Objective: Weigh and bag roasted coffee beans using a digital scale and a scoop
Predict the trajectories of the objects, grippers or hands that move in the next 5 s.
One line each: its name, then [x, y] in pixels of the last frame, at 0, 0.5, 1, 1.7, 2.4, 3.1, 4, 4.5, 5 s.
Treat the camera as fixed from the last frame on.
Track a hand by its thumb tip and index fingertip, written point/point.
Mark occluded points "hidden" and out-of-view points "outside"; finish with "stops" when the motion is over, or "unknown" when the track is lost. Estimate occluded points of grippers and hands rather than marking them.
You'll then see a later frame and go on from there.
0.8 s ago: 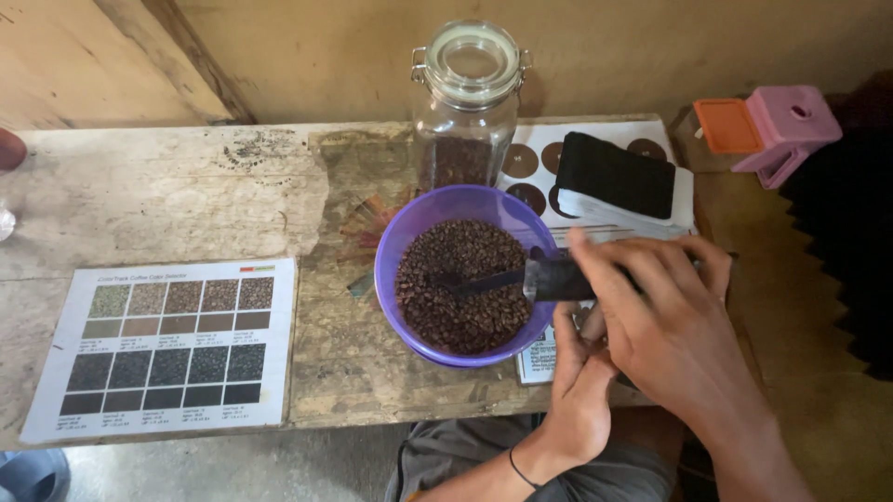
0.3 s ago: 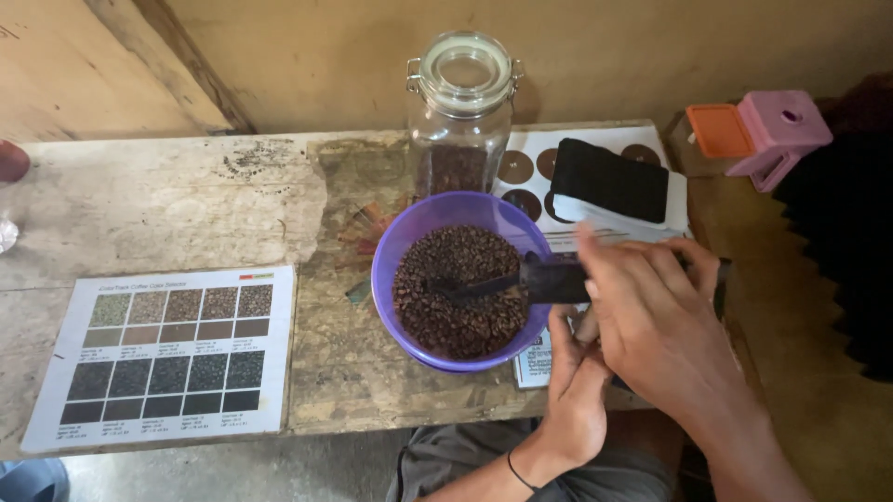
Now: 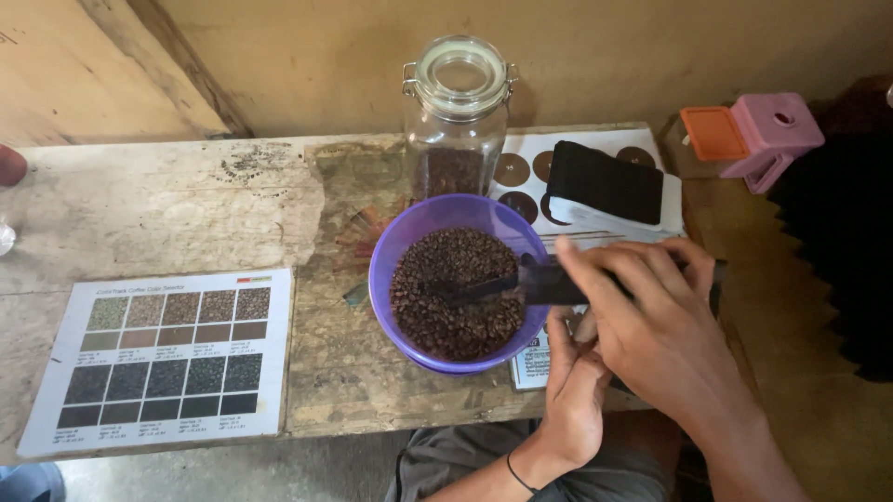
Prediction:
black stand-up coffee pouch: [587, 280] [589, 281] [637, 281] [739, 284] [732, 280] [699, 278] [728, 276] [702, 280] [584, 272]
left hand: [606, 352]/[584, 342] [608, 352]/[585, 316] [639, 349]/[596, 282] [701, 272]/[699, 267] [692, 272]/[704, 262] [619, 265]/[629, 245] [688, 294]/[685, 243] [689, 329]/[656, 262] [576, 355]/[559, 289]
right hand: [613, 289]/[563, 246] [603, 291]/[568, 248] [704, 280]/[685, 249] [803, 294]/[802, 284] [784, 300]/[783, 287] [771, 303]/[755, 307] [811, 312]/[823, 288] [757, 292]/[804, 247] [608, 293]/[619, 225]

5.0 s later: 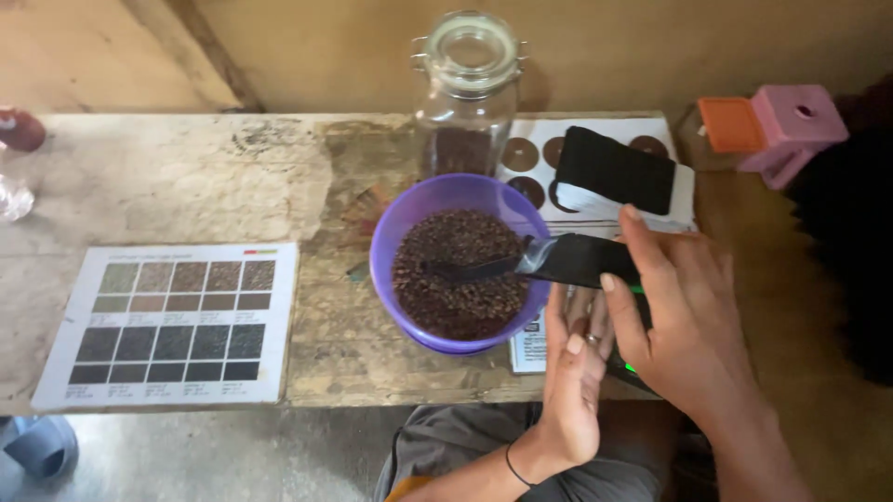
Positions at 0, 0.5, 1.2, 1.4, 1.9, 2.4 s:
black stand-up coffee pouch: [589, 261] [569, 264] [574, 267] [578, 269] stops
left hand: [575, 342]/[562, 276] [566, 352]/[551, 286] [580, 360]/[555, 293] [581, 360]/[558, 298] [587, 360]/[562, 296] [593, 358]/[560, 291]
right hand: [611, 281]/[626, 212] [582, 279]/[584, 216] [581, 277]/[569, 228] [588, 281]/[560, 241] [595, 285]/[565, 246] [604, 277]/[602, 229]

